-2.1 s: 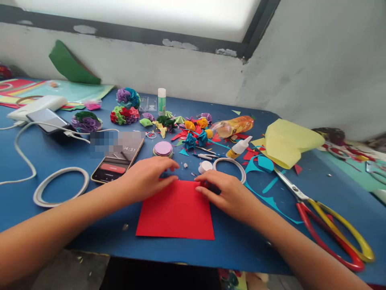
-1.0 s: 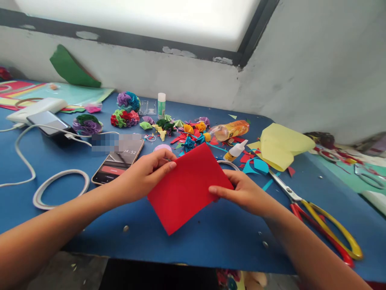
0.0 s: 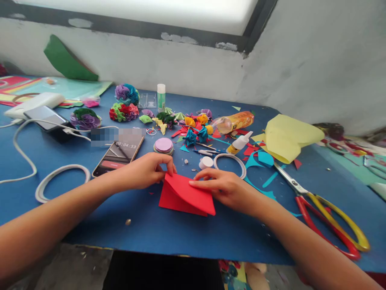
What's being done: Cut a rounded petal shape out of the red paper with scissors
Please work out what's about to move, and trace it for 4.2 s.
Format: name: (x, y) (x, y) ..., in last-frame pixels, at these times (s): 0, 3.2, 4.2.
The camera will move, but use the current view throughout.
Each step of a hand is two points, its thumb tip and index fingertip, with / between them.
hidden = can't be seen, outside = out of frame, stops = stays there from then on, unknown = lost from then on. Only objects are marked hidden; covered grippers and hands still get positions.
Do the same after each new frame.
red paper sheet: (187, 196) (73, 109) (96, 143)
scissors with red and yellow handles: (312, 205) (193, 175) (194, 189)
left hand: (167, 174)/(172, 177) (136, 127)/(145, 148) (161, 156)/(164, 177)
right hand: (208, 185)/(189, 184) (194, 199)/(178, 171) (181, 198)/(175, 193)

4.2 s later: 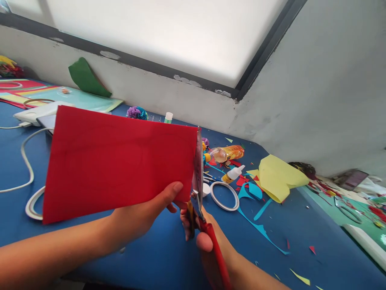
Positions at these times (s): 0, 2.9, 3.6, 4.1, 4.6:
red paper sheet: (124, 163) (128, 118) (146, 134) (147, 134) (139, 125)
scissors with red and yellow handles: (201, 216) hidden (210, 211) stops
left hand: (178, 181)/(176, 201) (159, 161)/(169, 169) (176, 181)/(186, 196) (171, 176)/(180, 185) (171, 176)/(175, 198)

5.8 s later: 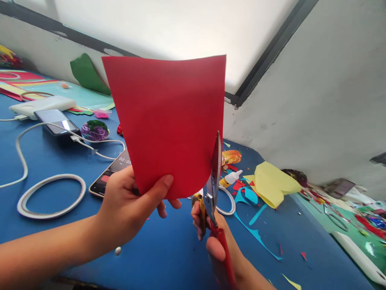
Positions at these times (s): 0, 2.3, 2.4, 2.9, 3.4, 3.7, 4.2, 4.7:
red paper sheet: (170, 125) (178, 122) (177, 122) (185, 127) (197, 141) (195, 144) (188, 148) (181, 148)
scissors with red and yellow handles: (212, 216) (204, 218) (204, 218) (204, 221) (208, 221) (205, 221) (202, 220) (201, 220)
left hand: (171, 177)/(172, 194) (155, 155)/(152, 170) (153, 152)/(150, 168) (151, 155)/(147, 171) (160, 169)/(158, 198) (156, 160)/(154, 182) (154, 159)/(156, 168) (152, 153)/(154, 163)
right hand: (200, 237)/(191, 217) (189, 225)/(192, 228) (190, 229)/(192, 229) (187, 237)/(187, 224) (199, 247)/(188, 223) (192, 241)/(191, 226) (189, 234)/(190, 230) unknown

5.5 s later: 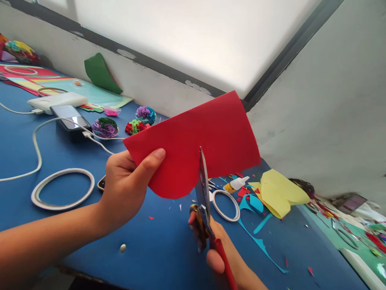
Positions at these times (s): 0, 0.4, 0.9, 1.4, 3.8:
red paper sheet: (196, 147) (190, 128) (182, 122) (195, 131) (213, 158)
scissors with red and yellow handles: (207, 224) (206, 228) (228, 207) (228, 207) (247, 202)
left hand: (164, 148)/(166, 156) (158, 131)/(159, 132) (152, 122)/(154, 121) (169, 142)/(168, 152) (190, 175)/(190, 177)
right hand: (203, 258)/(189, 226) (219, 262)/(188, 228) (246, 236)/(202, 204) (249, 233)/(200, 202) (265, 226)/(215, 196)

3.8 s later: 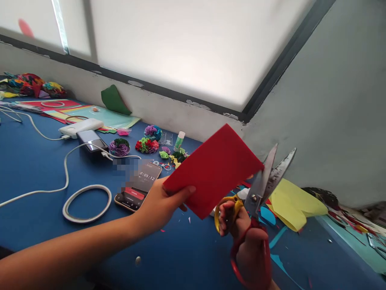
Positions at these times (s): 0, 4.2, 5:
red paper sheet: (215, 171) (205, 170) (198, 159)
scissors with red and yellow handles: (251, 211) (246, 215) (238, 216)
left hand: (196, 187)/(197, 188) (187, 174)/(185, 176) (182, 158)/(178, 152)
right hand: (268, 233)/(222, 206) (265, 246)/(218, 213) unknown

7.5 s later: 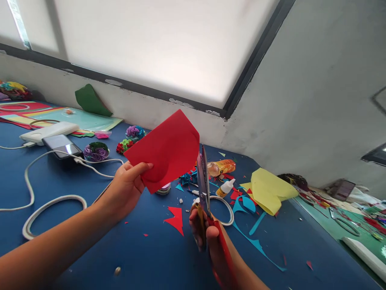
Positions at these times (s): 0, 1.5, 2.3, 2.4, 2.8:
red paper sheet: (165, 151) (199, 184) (186, 188) (182, 182) (161, 149)
scissors with red and yellow handles: hidden (253, 206) (238, 205) (238, 205) (196, 235)
left hand: (156, 162)/(155, 157) (194, 216)/(199, 209) (177, 186)/(177, 183) (175, 182)/(174, 178) (152, 152)/(154, 148)

